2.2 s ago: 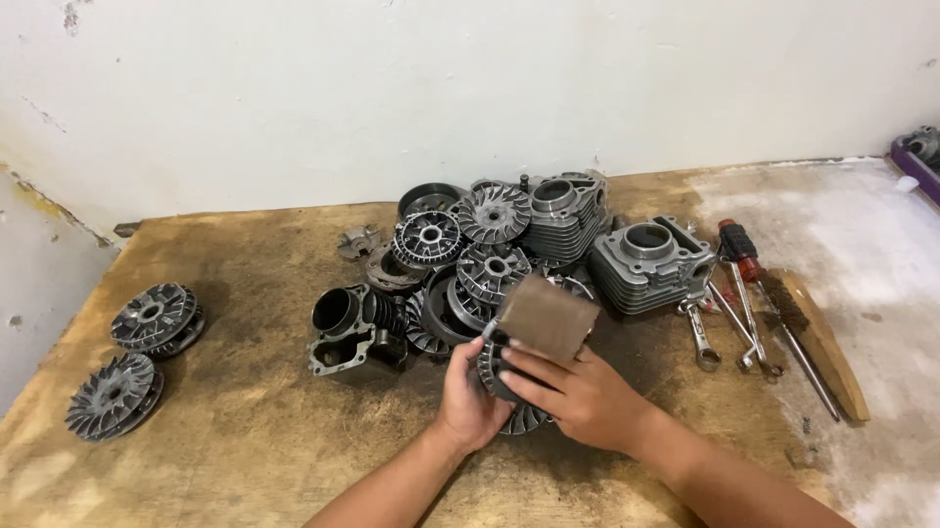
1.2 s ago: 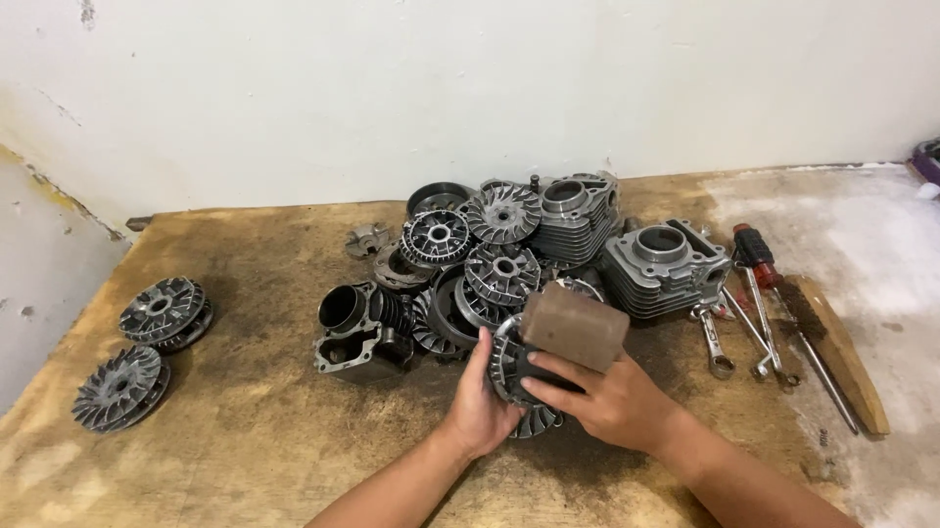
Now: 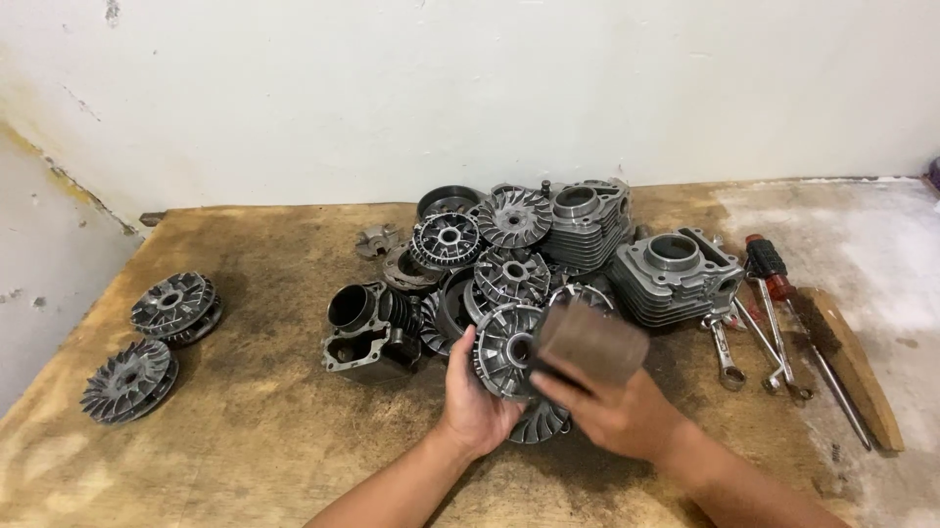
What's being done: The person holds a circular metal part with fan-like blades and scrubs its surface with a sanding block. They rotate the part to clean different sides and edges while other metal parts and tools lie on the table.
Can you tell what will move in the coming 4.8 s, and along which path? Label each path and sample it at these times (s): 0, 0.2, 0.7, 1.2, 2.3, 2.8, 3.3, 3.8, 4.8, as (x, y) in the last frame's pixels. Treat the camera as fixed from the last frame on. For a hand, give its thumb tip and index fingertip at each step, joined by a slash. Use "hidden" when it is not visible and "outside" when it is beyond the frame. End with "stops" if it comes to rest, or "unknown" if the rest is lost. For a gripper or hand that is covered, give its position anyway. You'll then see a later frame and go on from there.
brown sandpaper roll: (590, 348) (587, 328) (594, 338) (594, 322) (589, 338) (602, 323) (593, 328) (591, 315) (600, 320)
left hand: (471, 327)/(520, 315) (467, 327)/(523, 316) (467, 328)/(515, 315) (472, 331)/(522, 319) (488, 337)/(541, 326) (482, 340)/(530, 322) (484, 345)/(530, 330) (465, 332)/(513, 318) (468, 322)/(519, 295)
right hand: (563, 387)/(530, 379) (553, 395)/(528, 386) (564, 380)/(539, 371) (561, 383)/(535, 373) (564, 402)/(542, 378) (572, 396)/(554, 368) (559, 405)/(540, 374) (563, 395)/(544, 364) (563, 388)/(538, 360)

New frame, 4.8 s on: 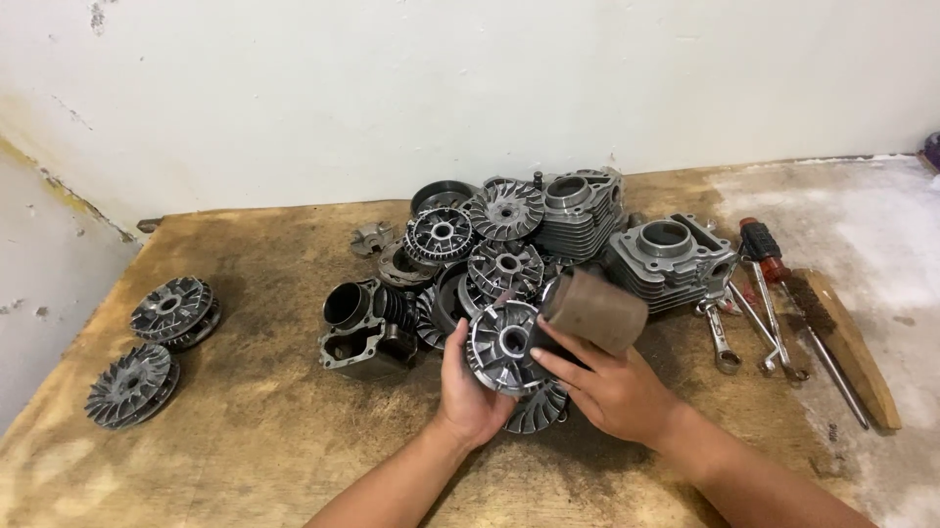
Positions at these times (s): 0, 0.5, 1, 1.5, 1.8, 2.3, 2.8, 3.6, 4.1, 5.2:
round finned metal pulley: (510, 346) (517, 355) (521, 362) (526, 364) (526, 366) (526, 366) (519, 356) (516, 352) (537, 365) (545, 382)
brown sandpaper roll: (593, 312) (581, 336) (571, 353) (586, 318) (592, 315) (581, 318) (596, 315) (580, 307) (634, 296) (622, 309)
left hand: (462, 319)/(513, 290) (471, 326)/(529, 308) (481, 331)/(550, 325) (480, 335)/(535, 319) (482, 335)/(534, 314) (488, 341)/(535, 309) (483, 339)/(529, 296) (469, 328)/(523, 316) (495, 337)/(541, 310) (504, 347)/(554, 337)
right hand: (559, 381)/(532, 354) (549, 393)/(520, 386) (544, 403)/(511, 397) (556, 383)/(530, 368) (558, 379)/(534, 361) (552, 394)/(524, 367) (565, 389)/(544, 364) (574, 390)/(553, 363) (581, 375)/(578, 362) (568, 375)/(537, 361)

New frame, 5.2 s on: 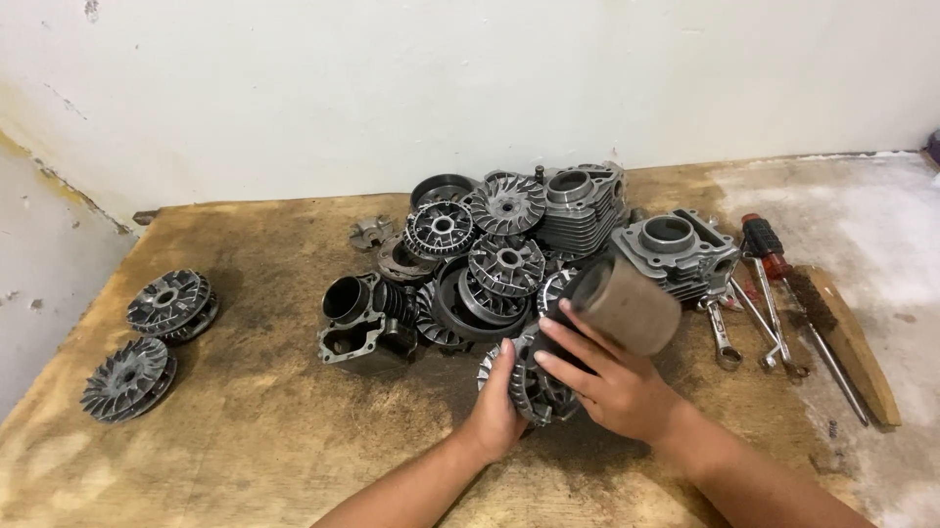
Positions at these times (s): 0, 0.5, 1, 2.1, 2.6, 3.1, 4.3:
brown sandpaper roll: (623, 305) (608, 331) (624, 332) (617, 329) (602, 356) (606, 307) (603, 320)
left hand: (504, 343)/(555, 332) (509, 340)/(569, 346) (510, 342)/(568, 335) (515, 346)/(577, 336) (523, 357)/(574, 322) (533, 373)/(569, 335) (529, 377)/(564, 330)
right hand: (568, 371)/(537, 357) (553, 382)/(529, 377) (562, 359)/(543, 361) (571, 375)/(545, 377) (560, 391)/(535, 396) (573, 367)/(549, 362) (572, 375)/(545, 373)

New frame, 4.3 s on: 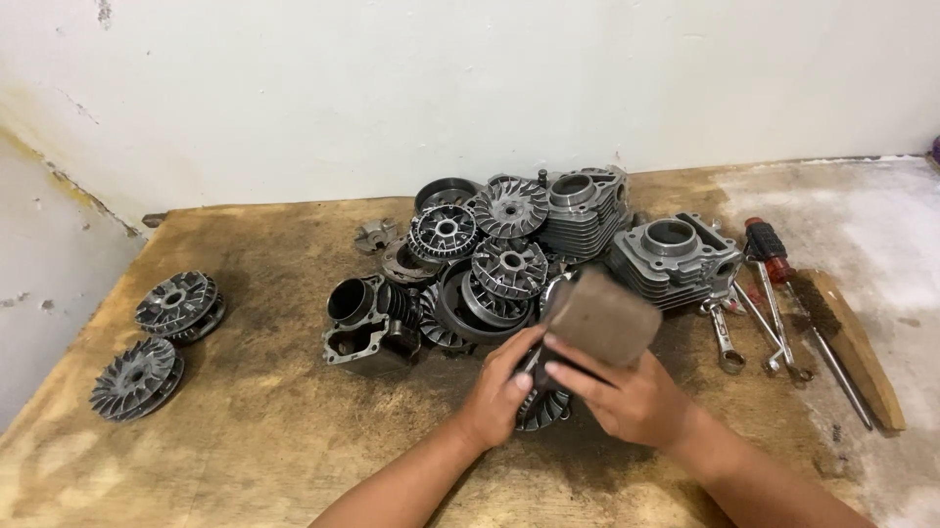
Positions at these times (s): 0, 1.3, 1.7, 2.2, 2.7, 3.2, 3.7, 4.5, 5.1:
round finned metal pulley: (530, 374) (540, 363) (542, 355) (540, 374) stops
brown sandpaper roll: (602, 320) (633, 283) (633, 293) (629, 306) (643, 307) (634, 326) (625, 351) (636, 316) (636, 308)
left hand: (528, 375)/(564, 330) (536, 390)/(559, 320) (534, 377)/(558, 318) (536, 393)/(563, 327) (543, 409)/(550, 321) (555, 405)/(549, 316) (558, 397)/(545, 318) (544, 400)/(550, 315) (553, 410)/(556, 321)
right hand: (571, 374)/(545, 371) (589, 357)/(566, 339) (592, 357)/(568, 332) (582, 355)/(564, 339) (587, 368)/(572, 343) (578, 394)/(559, 373) (581, 418)/(547, 400) (594, 388)/(558, 370) (590, 366)/(561, 355)

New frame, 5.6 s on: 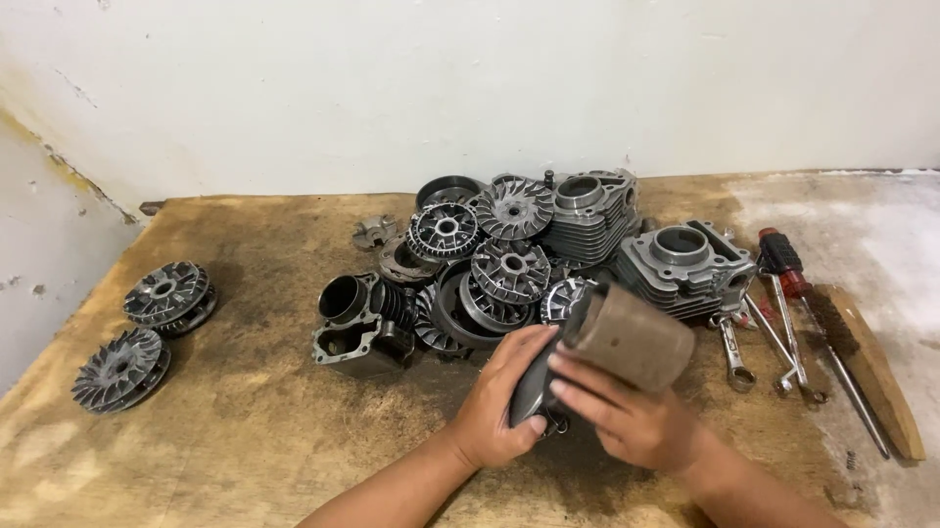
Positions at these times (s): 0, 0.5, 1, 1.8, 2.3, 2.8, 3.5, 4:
round finned metal pulley: (538, 381) (530, 382) (534, 381) (520, 364) (529, 361) (527, 361) stops
brown sandpaper roll: (629, 339) (614, 336) (619, 296) (623, 286) (624, 288) (631, 299) (648, 308) (638, 335)
left hand: (549, 420)/(559, 328) (537, 416)/(555, 331) (529, 412)/(558, 331) (487, 357)/(526, 319) (508, 334)/(512, 340) (501, 340)/(513, 327) (492, 334)/(498, 302) (502, 339)/(513, 316)
right hand: (589, 392)/(554, 387) (582, 395)/(547, 384) (583, 367)/(559, 339) (591, 347)/(565, 322) (585, 353)/(567, 320) (589, 371)/(566, 332) (578, 393)/(551, 364) (581, 389)/(552, 377)

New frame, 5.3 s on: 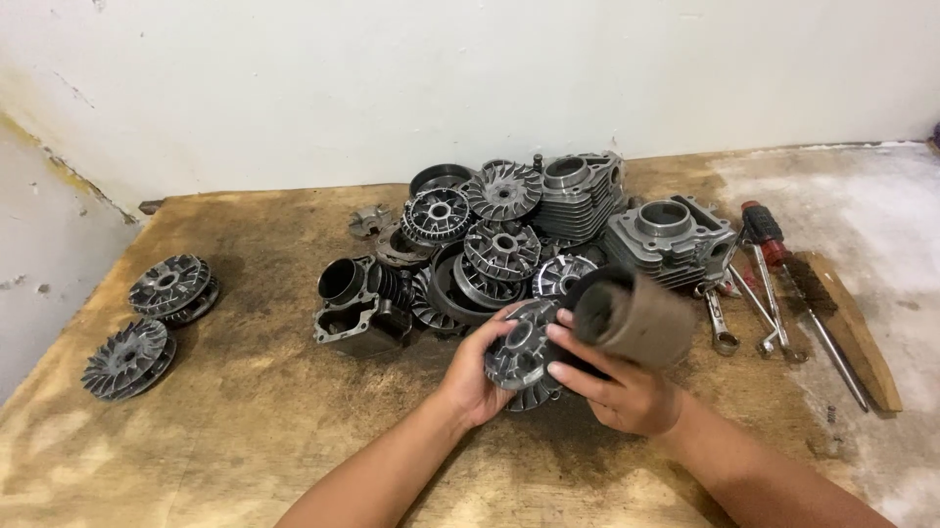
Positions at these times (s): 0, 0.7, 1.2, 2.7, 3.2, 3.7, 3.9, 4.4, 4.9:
round finned metal pulley: (524, 346) (524, 364) (522, 361) (518, 313) (517, 309) (517, 308) (519, 305) (515, 307) (508, 314)
brown sandpaper roll: (633, 320) (675, 294) (629, 336) (637, 298) (607, 322) (595, 326) (617, 298) (597, 320) (606, 313)
left hand: (511, 324)/(527, 300) (515, 338)/(547, 311) (513, 334)/(543, 307) (499, 311)/(492, 287) (500, 308)/(488, 281) (497, 312)/(482, 289) (495, 311)/(482, 289) (496, 308)/(478, 291) (500, 314)/(479, 282)
right hand: (576, 373)/(545, 368) (598, 339)/(581, 338) (561, 381)/(544, 393) (574, 342)/(546, 333) (565, 353)/(521, 361) (553, 357)/(512, 359) (569, 344)/(533, 339) (567, 354)/(521, 361) (565, 352)/(528, 348)

